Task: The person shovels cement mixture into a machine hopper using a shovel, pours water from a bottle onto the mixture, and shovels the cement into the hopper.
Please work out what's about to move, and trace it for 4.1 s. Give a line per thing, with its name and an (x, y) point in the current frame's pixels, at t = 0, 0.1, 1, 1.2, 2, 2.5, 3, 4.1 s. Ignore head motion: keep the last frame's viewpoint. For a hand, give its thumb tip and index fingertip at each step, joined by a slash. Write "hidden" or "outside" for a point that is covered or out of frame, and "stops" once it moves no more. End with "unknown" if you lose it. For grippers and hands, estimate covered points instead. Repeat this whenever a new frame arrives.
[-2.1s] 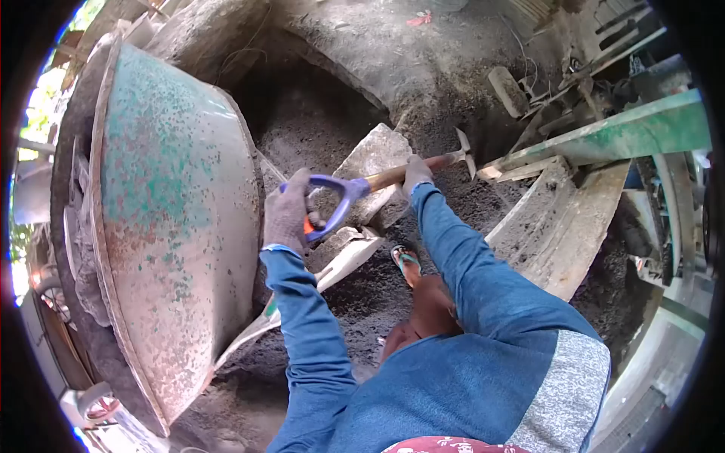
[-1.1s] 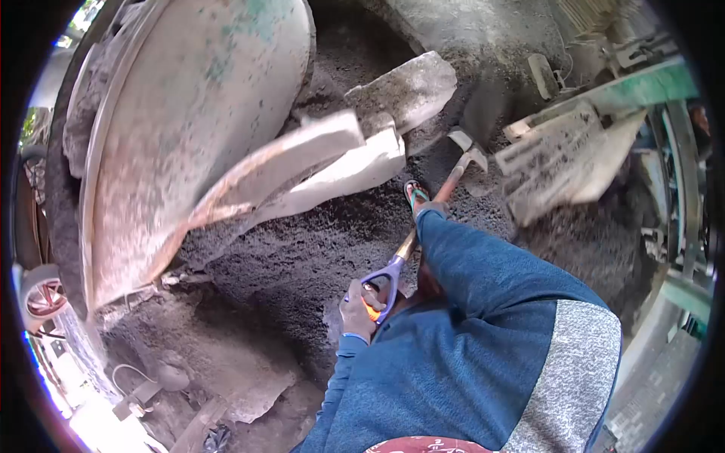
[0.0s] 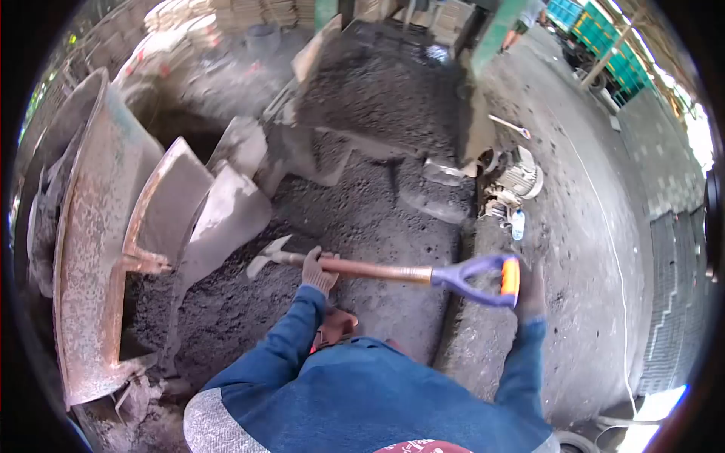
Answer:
shovel with purple and orange grip: (368, 270) (377, 288) (426, 197) (420, 159) (441, 293) (435, 167) (523, 270) (463, 114)
left hand: (319, 248)/(321, 254) (330, 259)/(331, 265) (434, 163)/(429, 168) (424, 119)/(419, 124) (465, 292)/(459, 294) (443, 125)/(439, 130) (497, 200)/(512, 227) (415, 78)/(422, 88)
right hand: (513, 272)/(497, 255) (526, 299)/(516, 280) (466, 375)/(459, 369) (455, 302)/(445, 298) (447, 450)/(439, 449) (446, 286)/(439, 285) (595, 437)/(597, 438) (589, 193)/(597, 195)

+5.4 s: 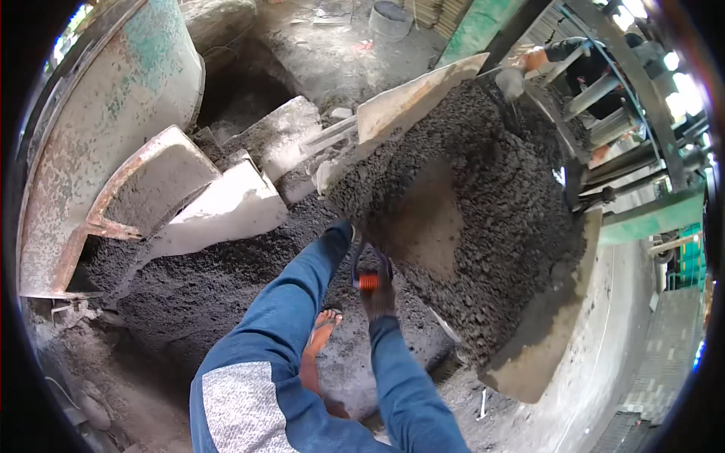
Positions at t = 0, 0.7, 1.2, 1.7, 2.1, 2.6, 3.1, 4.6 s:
shovel with purple and orange grip: (362, 236) (366, 314) (386, 284) (365, 367) (334, 442) outside outside (232, 439)
left hand: (371, 212)/(368, 212) (377, 315)/(376, 313) (395, 273)/(391, 268) (386, 367)/(386, 368) (340, 433)/(343, 440) outside outside outside
right hand: (386, 275)/(380, 272) (386, 404)/(381, 402) (382, 353)/(388, 351) (415, 450)/(412, 450) outside (295, 440)/(297, 437) outside (226, 420)/(230, 419)

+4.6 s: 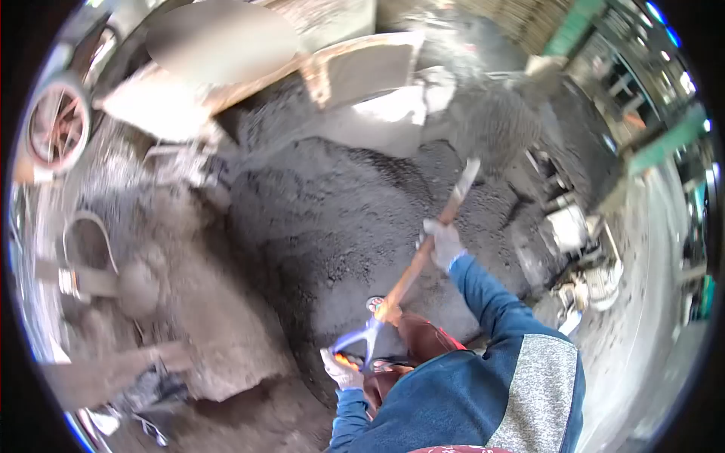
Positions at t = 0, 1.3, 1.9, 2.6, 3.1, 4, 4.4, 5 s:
shovel with purple and orange grip: (421, 255) (351, 425) (323, 362) (435, 245) (572, 189) (352, 386) (323, 294) (383, 228)
left hand: (323, 350)/(342, 356) outside (339, 431)/(349, 427) (324, 352)/(342, 358) (495, 307)/(486, 288) outside (308, 389)/(324, 386) (290, 341)/(311, 345)
right hand: (427, 224)/(430, 225) (341, 425)/(345, 426) (314, 350)/(318, 351) (433, 221)/(435, 224) (580, 151)/(573, 153) (330, 377)/(334, 378) (312, 275)/(316, 278) (379, 202)/(383, 204)

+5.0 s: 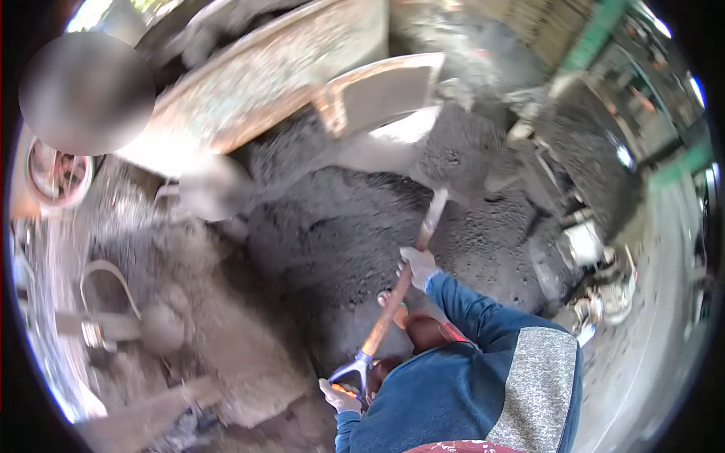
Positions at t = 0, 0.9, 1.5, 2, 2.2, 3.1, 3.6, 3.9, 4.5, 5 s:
shovel with purple and orange grip: (408, 275) (555, 209) (414, 360) (484, 372) (518, 360) (544, 304) (555, 314) (550, 312) (524, 322) (524, 322)
clear plastic water bottle with blue cap: (586, 334) (586, 334) (586, 334) (586, 334) (586, 334) (586, 334) (586, 334) (585, 339) (597, 334) (572, 294)
left hand: (319, 382)/(339, 384) (383, 326)/(382, 324) (397, 334)/(406, 341) (426, 316)/(431, 326) (477, 312)/(480, 321) (549, 307)/(547, 312) (560, 323)/(557, 329) (555, 324)/(550, 329) (586, 340)/(590, 317) (593, 295)/(590, 283)
right hand: (403, 249)/(407, 251) (546, 198)/(553, 195) (432, 380)/(435, 372) (579, 404)/(591, 397) (597, 397)/(604, 391) (595, 332)/(593, 331) (595, 329)/(596, 328) (595, 328)/(594, 328) (615, 336)/(619, 332) (595, 309)/(604, 282)

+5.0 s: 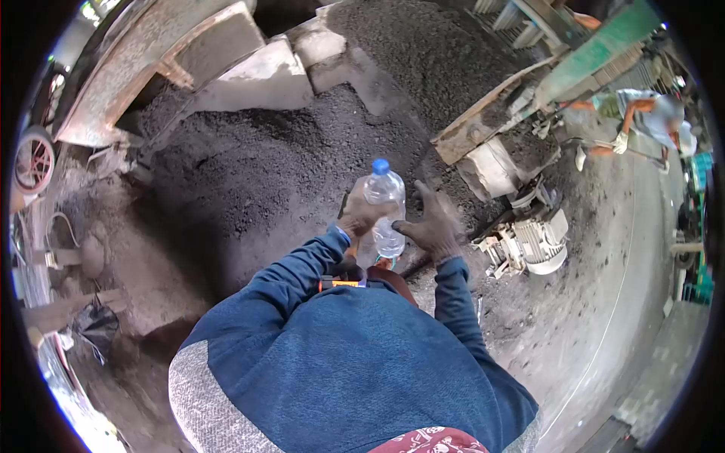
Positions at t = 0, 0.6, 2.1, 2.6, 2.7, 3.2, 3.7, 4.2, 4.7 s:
shovel with purple and orange grip: (349, 258) (349, 236) (242, 224) (234, 225) (232, 224) (233, 219) (234, 213) (238, 206) (241, 209)
clear plastic water bottle with blue cap: (385, 206) (385, 185) (351, 141) (369, 158) (365, 154) (344, 122) (400, 142) (404, 146) (451, 221)
left hand: (394, 205)/(388, 186) (334, 252)/(338, 240) (188, 225)/(188, 216) (172, 220)/(172, 218) (171, 218)/(170, 216) (170, 208)/(169, 209) (170, 197)/(170, 199) (177, 181)/(177, 186) (179, 183)/(179, 192)
right hand: (398, 226)/(418, 187) (376, 177)/(382, 179) (339, 132)/(353, 132) (357, 148)/(368, 147) (353, 142)/(364, 143) (335, 113)/(348, 114) (395, 128)/(407, 131) (400, 134)/(412, 136) (448, 224)/(456, 227)

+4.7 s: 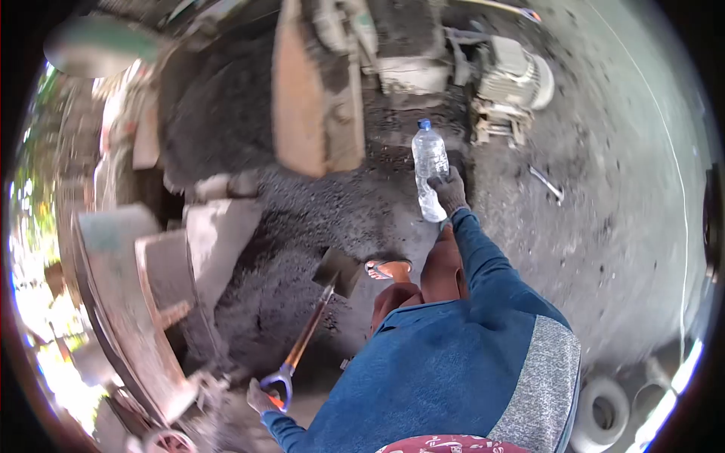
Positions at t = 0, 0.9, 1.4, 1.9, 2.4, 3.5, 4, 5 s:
shovel with purple and orange grip: (306, 334) (321, 312) (284, 346) (318, 357) (354, 347) (254, 237) (315, 323) (227, 431)
clear plastic water bottle with blue cap: (431, 170) (506, 146) stops
left hand: (252, 380)/(259, 383) (256, 342)/(263, 347) (274, 325)/(283, 318) (299, 304)/(312, 303) (327, 366)/(328, 365) (231, 199)/(233, 207) (297, 335)/(300, 337) (210, 344)/(249, 383)
right hand: (430, 181)/(439, 172) (476, 154)/(483, 152) (278, 373)/(256, 346) (346, 434)/(346, 413) (456, 425)/(452, 427) (355, 386)/(360, 379) (348, 436)/(353, 433) unknown

